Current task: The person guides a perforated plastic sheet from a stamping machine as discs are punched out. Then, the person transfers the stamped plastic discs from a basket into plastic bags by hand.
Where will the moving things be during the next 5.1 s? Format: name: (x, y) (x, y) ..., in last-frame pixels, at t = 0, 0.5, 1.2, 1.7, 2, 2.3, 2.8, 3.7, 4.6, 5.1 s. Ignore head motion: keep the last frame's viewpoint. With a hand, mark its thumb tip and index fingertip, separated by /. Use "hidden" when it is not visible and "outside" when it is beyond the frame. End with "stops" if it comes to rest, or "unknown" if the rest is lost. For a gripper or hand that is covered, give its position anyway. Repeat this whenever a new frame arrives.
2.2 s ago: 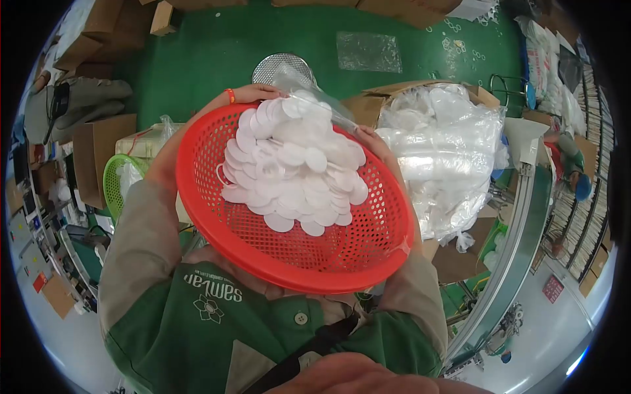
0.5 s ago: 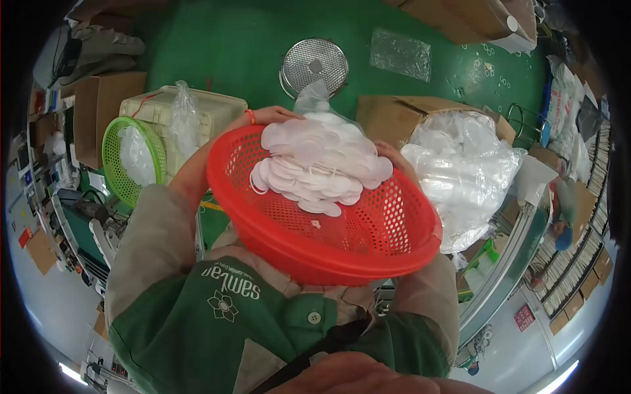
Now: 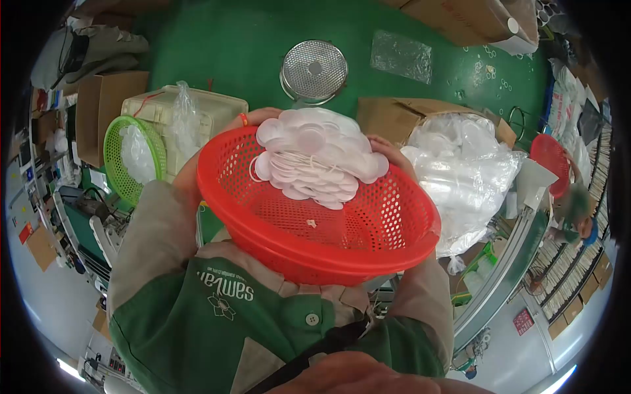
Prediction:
red perforated plastic basket: (317, 209) (319, 194) (322, 182) (329, 215) (330, 222) (338, 228) (333, 229) (341, 224) (337, 179) (310, 154)
clear plastic bag for discs: (320, 116) (333, 89) (338, 66) (322, 126) (319, 131) (317, 125) (311, 122) (321, 113) hidden hidden
pile of white plastic discs: (317, 161) (319, 133) (323, 129) (323, 166) (319, 170) (321, 169) (317, 165) (322, 158) hidden hidden
thin white plastic ring: (257, 169) (256, 145) (258, 132) (263, 167) (266, 187) (266, 185) (265, 181) (276, 158) (333, 72) (333, 72)
right hand: (376, 155)/(370, 150) (391, 125)/(383, 118) (390, 119)/(384, 118) (377, 147)/(367, 147) (373, 141)/(363, 142) (374, 156)/(369, 160) (369, 149)/(363, 153) (379, 142)/(373, 142) (365, 165)/(359, 162) (359, 172)/(352, 163)

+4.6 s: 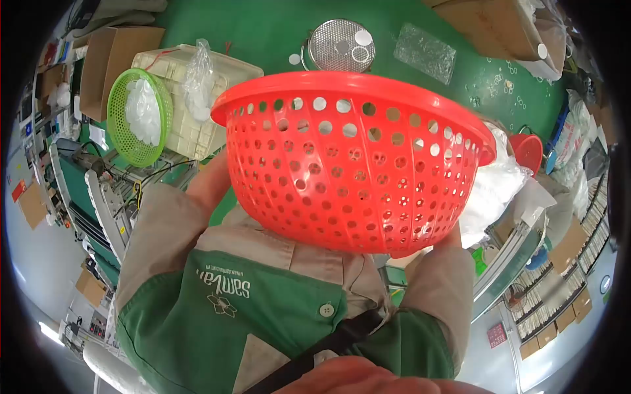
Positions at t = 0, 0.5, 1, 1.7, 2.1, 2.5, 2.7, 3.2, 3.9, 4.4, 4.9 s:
red perforated plastic basket: (351, 160) (329, 131) outside (278, 4) stops
clear plastic bag for discs: hidden hidden (253, 144) (255, 97) (248, 90) (247, 88) (259, 92) (274, 81) (276, 86) (281, 85) (279, 92)
white plastic disc: (363, 37) (363, 37) (363, 37) (363, 37) (363, 37) (363, 37) (363, 37) (363, 37) (363, 38) (369, 52) (368, 53)
left hand: (290, 127)/(298, 130) (269, 127)/(274, 126) (242, 140)/(246, 139) (247, 113)/(252, 113) (251, 112)/(250, 103) (241, 102)/(244, 100) (251, 95)/(255, 92) (253, 96)/(254, 109) (259, 94)/(264, 104) (256, 90)/(261, 102) (255, 95)/(268, 101)
right hand: (384, 149)/(378, 146) (386, 155)/(380, 145) (283, 27)/(285, 27) (287, 73)/(289, 69) (301, 64)/(294, 55) (248, 86)/(248, 83) (272, 103)/(269, 97) (359, 38)/(377, 29) (359, 43)/(369, 39) (364, 58)/(372, 57) (363, 55)/(370, 54)

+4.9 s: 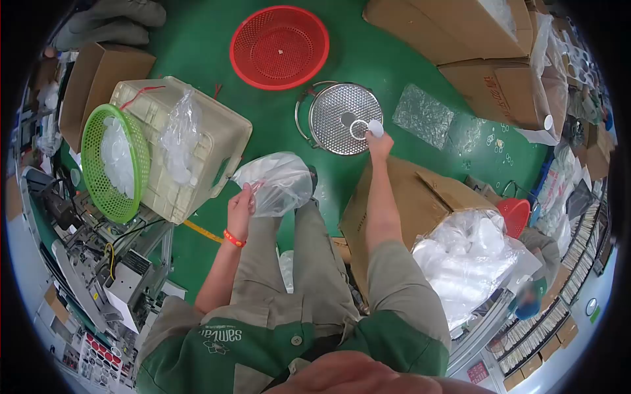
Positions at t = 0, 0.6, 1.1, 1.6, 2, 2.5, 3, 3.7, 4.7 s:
clear plastic bag for discs: (275, 183) (275, 186) (269, 202) (235, 254) (229, 366) (214, 378) outside (252, 333) (279, 382)
white plastic disc: (375, 128) (361, 128) (316, 168) hidden hidden hidden hidden hidden hidden
thin white plastic ring: (359, 129) (351, 137) (287, 170) hidden hidden hidden hidden hidden hidden
left hand: (246, 185)/(260, 193) (243, 193)/(255, 204) (238, 204)/(250, 196) (173, 278)/(182, 260) (138, 354)/(143, 332) outside outside (245, 321)/(253, 321) outside
right hand: (369, 131)/(376, 130) (355, 133)/(366, 127) (304, 177)/(306, 168) (255, 253)/(268, 224) (307, 358)/(315, 366) (205, 333)/(199, 322) outside (253, 355)/(277, 338) (293, 364)/(277, 355)

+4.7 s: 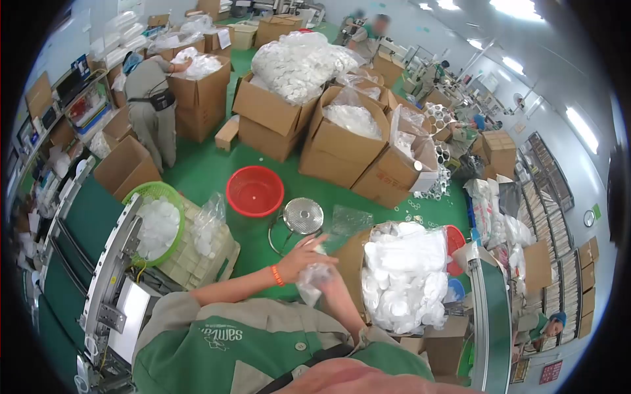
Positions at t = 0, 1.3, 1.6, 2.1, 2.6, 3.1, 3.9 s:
clear plastic bag for discs: (313, 279) (273, 254) (268, 267) (279, 276) (276, 263) (281, 286) (297, 288)
left hand: (317, 272)/(326, 265) (294, 281)/(300, 249) (296, 281)/(296, 240) (298, 292)/(303, 247) (300, 281)/(313, 269) (291, 279)/(291, 272) (301, 282)/(304, 279)
right hand: (316, 253)/(304, 253) (294, 278)/(290, 261) (296, 287)/(295, 261) (294, 297)/(289, 281) (317, 269)/(319, 264) (300, 281)/(306, 263) (314, 276)/(317, 268)

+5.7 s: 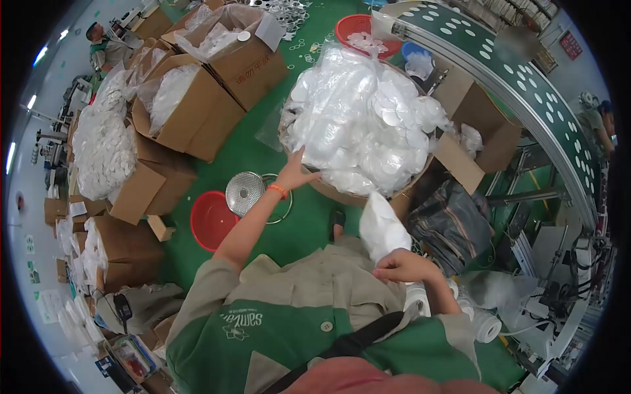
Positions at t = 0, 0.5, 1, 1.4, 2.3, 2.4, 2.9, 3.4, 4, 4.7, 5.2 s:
red perforated plastic basket: (211, 221) (211, 221) (211, 221) (211, 221) (211, 221) (211, 221) (211, 221) (211, 221) (211, 221) (214, 226) (169, 247)
clear plastic bag for discs: (384, 229) (385, 214) (357, 158) (324, 12) (327, 46) (327, 46) (327, 46) hidden hidden hidden hidden
green perforated basket of discs: (220, 351) (220, 351) (220, 351) (220, 351) (220, 351) (220, 351) (220, 351) (220, 351) (220, 351) (220, 351) (211, 340)
stack of clear plastic bags: (335, 108) (344, 95) (243, 110) (198, 193) (239, 165) (249, 152) (344, 129) (317, 115) stops
left hand: (319, 176)/(306, 147) (329, 140)/(320, 124) (212, 75)/(211, 73) (173, 191)/(164, 195) (201, 168)/(202, 163) (205, 147)/(208, 135) (290, 104)/(273, 70) (258, 284)/(255, 282) (256, 284)/(254, 280) (232, 323)/(237, 314) (240, 324)/(240, 322)
right hand: (376, 274)/(387, 281) (395, 241)/(401, 259) (395, 137)/(392, 159) outside (275, 165)/(260, 128) (281, 132)/(277, 113) (385, 92)/(384, 86) (296, 105)/(290, 96) (256, 229)/(256, 229) (237, 221)/(243, 220) (185, 229)/(187, 230)

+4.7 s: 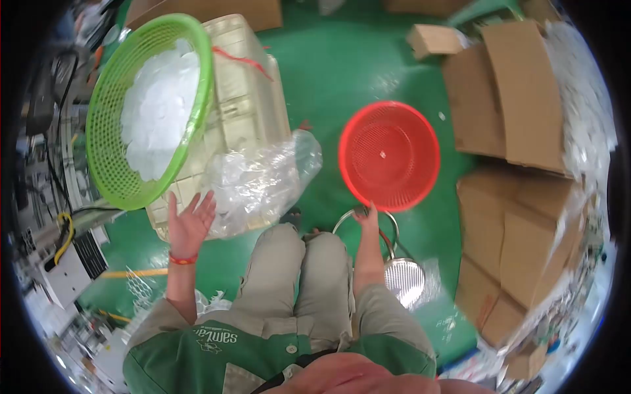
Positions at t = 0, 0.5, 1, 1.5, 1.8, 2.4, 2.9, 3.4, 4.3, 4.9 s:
red perforated plastic basket: (388, 156) (428, 90) (159, 25) (141, 89) stops
green perforated basket of discs: (150, 110) (165, 116) (324, 236) (356, 289) (397, 275) (382, 285) (389, 292) (415, 255) (353, 221) (369, 248)
left hand: (177, 195)/(200, 191) (177, 191)/(183, 187) (298, 292)/(309, 286) (282, 319)/(289, 308) (332, 295)/(334, 282) (325, 290)/(321, 281) (342, 288)/(341, 279) (374, 250)/(369, 241) (338, 192)/(339, 182) (359, 229)/(364, 212)
right hand: (370, 200)/(365, 203) (431, 156)/(426, 156) (242, 33)/(250, 34) (200, 173)/(218, 144) (326, 317)/(322, 298) outside outside/(359, 387) outside (394, 280)/(398, 277) (428, 292)/(425, 293)

